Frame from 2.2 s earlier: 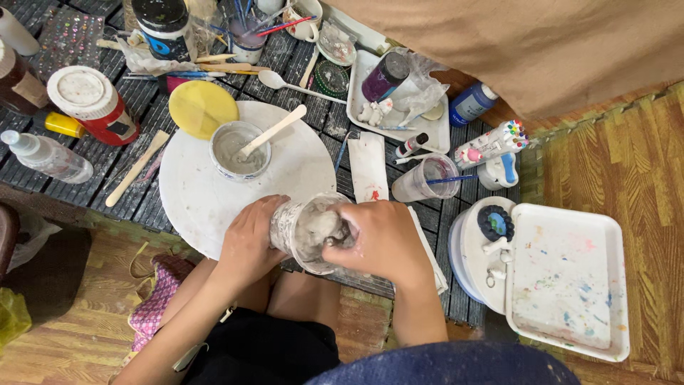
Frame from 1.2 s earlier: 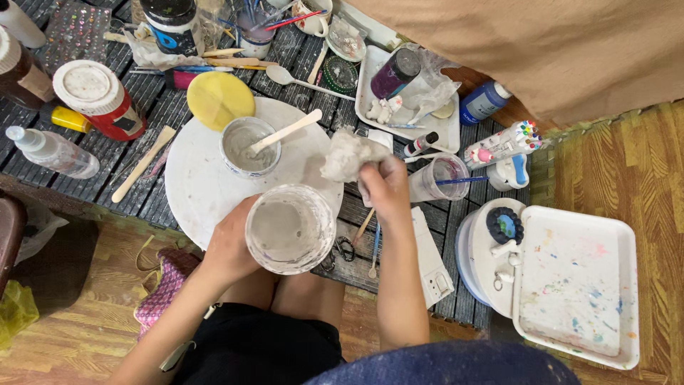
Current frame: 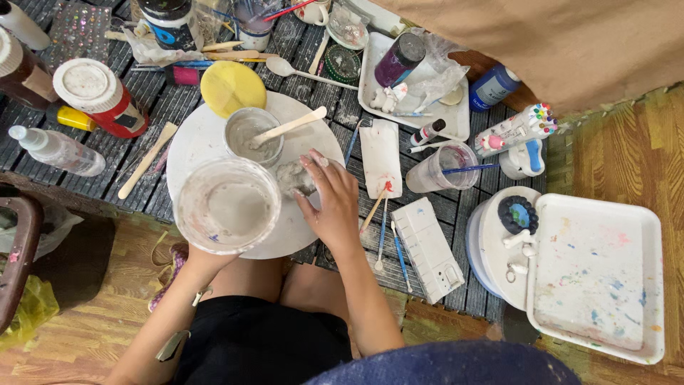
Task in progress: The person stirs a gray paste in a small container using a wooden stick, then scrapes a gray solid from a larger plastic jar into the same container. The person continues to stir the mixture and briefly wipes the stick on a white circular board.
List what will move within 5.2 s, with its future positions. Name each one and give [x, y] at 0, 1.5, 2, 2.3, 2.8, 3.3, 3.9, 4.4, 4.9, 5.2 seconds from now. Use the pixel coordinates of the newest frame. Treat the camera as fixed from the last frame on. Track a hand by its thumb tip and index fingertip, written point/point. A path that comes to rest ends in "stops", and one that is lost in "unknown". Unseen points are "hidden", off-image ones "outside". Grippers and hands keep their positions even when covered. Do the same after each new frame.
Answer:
tall clay-smeared clear plastic jar: [228, 207] [201, 161] [286, 220] [398, 259] [406, 267] [244, 208] [200, 124] [198, 122] [191, 122] [188, 120]
left hand: [262, 235]/[244, 194] [192, 162]/[162, 134] [272, 210]/[269, 174] [370, 267]/[380, 215] [389, 277]/[398, 229] [260, 212]/[224, 166] [185, 141]/[175, 93] [180, 139]/[189, 90] [164, 135]/[190, 91] [165, 134]/[193, 89]
right hand: [296, 196]/[303, 158] [312, 189]/[319, 160] [323, 244]/[353, 184] [345, 297]/[409, 216] [359, 275]/[449, 250] [326, 252]/[370, 178] [317, 197]/[337, 162] [316, 192]/[329, 161] [313, 189]/[324, 163] [314, 189]/[323, 162]

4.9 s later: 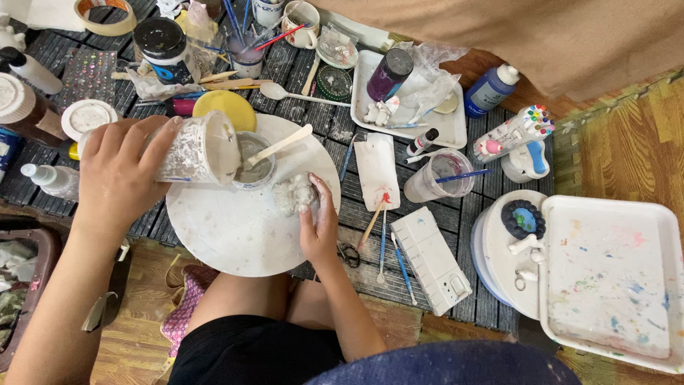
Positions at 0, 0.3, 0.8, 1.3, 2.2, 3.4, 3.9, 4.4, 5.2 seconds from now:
tall clay-smeared clear plastic jar: [180, 149] [177, 148] [176, 147] [175, 147] [170, 143] [169, 137] [172, 136] [193, 139] [201, 240]
left hand: [158, 163]/[175, 121] [158, 162]/[177, 120] [158, 161]/[180, 119] [157, 152]/[180, 120] [159, 143]/[189, 116] [168, 144]/[206, 122] [172, 142]/[202, 124] [179, 166]/[155, 120] [190, 225]/[164, 224]
right hand: [303, 203]/[313, 177] [304, 203]/[313, 177] [305, 203]/[312, 177] [304, 203]/[312, 177] [301, 201]/[311, 176] [300, 201]/[311, 175] [300, 200]/[312, 176] [299, 200]/[312, 176] [232, 198]/[254, 128]

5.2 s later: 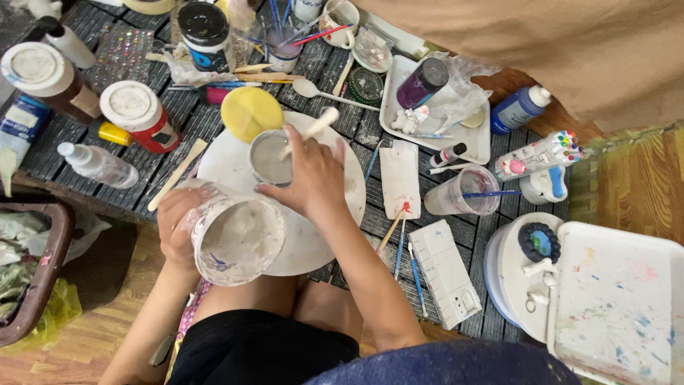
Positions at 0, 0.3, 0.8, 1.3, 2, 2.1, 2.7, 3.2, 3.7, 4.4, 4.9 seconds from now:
tall clay-smeared clear plastic jar: [230, 233] [231, 234] [242, 236] [238, 228] [259, 233] [269, 235] [293, 258] [237, 184] [237, 173] [239, 167] [243, 164]
lump of gray clay: [321, 191] [321, 191] [321, 191] [321, 191] [319, 183] [324, 184] [339, 172] [341, 178] [344, 177] [349, 182] [349, 182]
small tub of gray paste with wooden stick: [275, 158] [270, 156] [350, 102] [353, 115] [356, 123] stops
left hand: [219, 217]/[197, 215] [222, 221]/[200, 216] [226, 216]/[200, 201] [223, 210]/[205, 185] [254, 229]/[225, 196] [262, 231]/[233, 201] [272, 250]/[257, 218] [200, 178]/[210, 151] [195, 167]/[208, 140] [197, 150]/[208, 134] [201, 144]/[212, 127]
right hand: [259, 192]/[288, 124] [260, 189]/[279, 119] [333, 127]/[366, 76] [337, 131]/[373, 96] [303, 203]/[329, 151] [302, 200]/[335, 154] [323, 191]/[356, 150] [334, 189]/[361, 160] stops

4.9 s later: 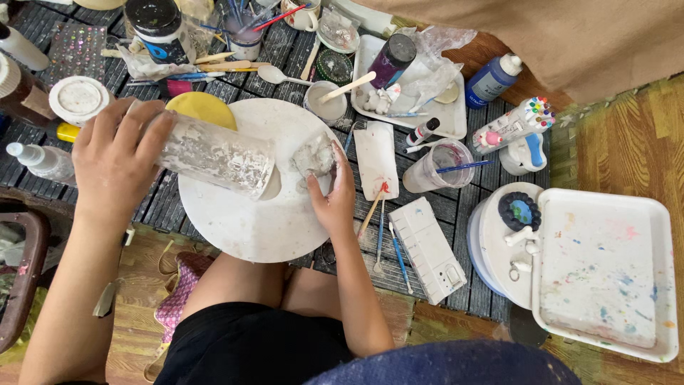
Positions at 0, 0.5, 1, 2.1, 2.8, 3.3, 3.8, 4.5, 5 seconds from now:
tall clay-smeared clear plastic jar: [207, 152] [210, 147] [214, 146] [224, 149] [224, 148] [226, 145] [224, 140] [223, 144] [227, 147]
left hand: [159, 133]/[167, 114] [171, 130]/[184, 108] [171, 129]/[192, 112] [177, 117]/[214, 110] [172, 117]/[204, 107] [189, 112]/[213, 99] [201, 126]/[167, 76] [244, 142]/[212, 97] [246, 136]/[215, 109]
right hand: [310, 174]/[335, 144] [311, 176]/[336, 145] [310, 175]/[335, 144] [309, 175]/[334, 145] [309, 175]/[334, 146] [288, 182]/[322, 135] [224, 184]/[248, 106] [226, 185]/[241, 119] [230, 183]/[247, 120]

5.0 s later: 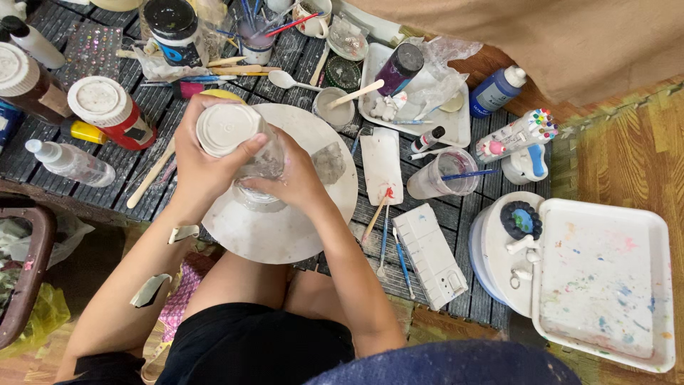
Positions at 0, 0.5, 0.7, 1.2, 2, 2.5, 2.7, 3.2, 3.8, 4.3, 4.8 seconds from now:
tall clay-smeared clear plastic jar: [243, 149] [243, 143] [243, 140] [229, 137] [205, 123] [199, 140] [219, 151] [232, 156] [220, 157] [249, 133] [277, 142]
lump of gray clay: [327, 164] [327, 164] [327, 164] [320, 182] [324, 168] [319, 149] stops
left hand: [263, 139]/[234, 112] [271, 136]/[207, 74] [268, 129]/[212, 85] [223, 104]/[184, 70] [164, 79]/[141, 59] [127, 95]/[152, 87] [149, 103]/[180, 101] [176, 122]/[226, 101] [133, 114]/[187, 105] [249, 109]/[219, 70] [309, 140]/[274, 95]
right hand: [243, 184]/[262, 123] [240, 184]/[263, 117] [238, 188]/[273, 114] [301, 197]/[331, 162] [318, 182]/[323, 161] [316, 179]/[319, 161] [303, 190]/[306, 169] [280, 192]/[288, 169] [281, 189]/[285, 177] [309, 187]/[313, 175] [311, 187]/[315, 175]

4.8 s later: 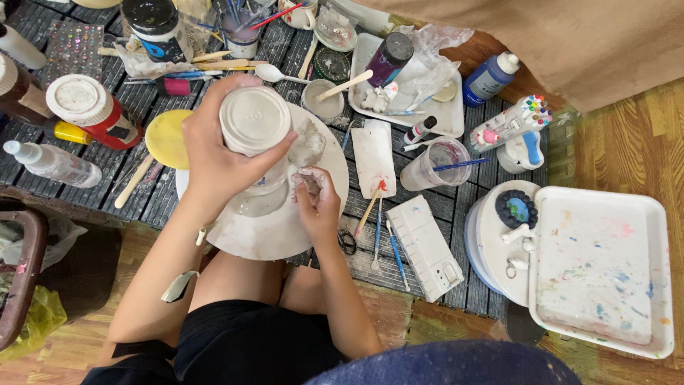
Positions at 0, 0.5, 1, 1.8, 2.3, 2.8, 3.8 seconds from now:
tall clay-smeared clear plastic jar: [256, 139] [246, 139] [247, 135] [226, 145] [235, 143] [234, 147] [312, 175]
round yellow lid: [172, 138] [172, 138] [172, 138] [172, 138] [172, 138] [172, 138] [178, 104]
left hand: [291, 136]/[251, 89] [267, 120]/[224, 89] [269, 128]/[239, 80] [225, 148]/[221, 95] [254, 136]/[240, 96] [252, 142]/[234, 95] [153, 109]/[147, 84]
right hand: [300, 184]/[304, 171] [299, 184]/[302, 172] [299, 184]/[303, 172] [287, 173]/[300, 146] [290, 172]/[300, 146] [290, 173]/[285, 152] [329, 184]/[323, 165]

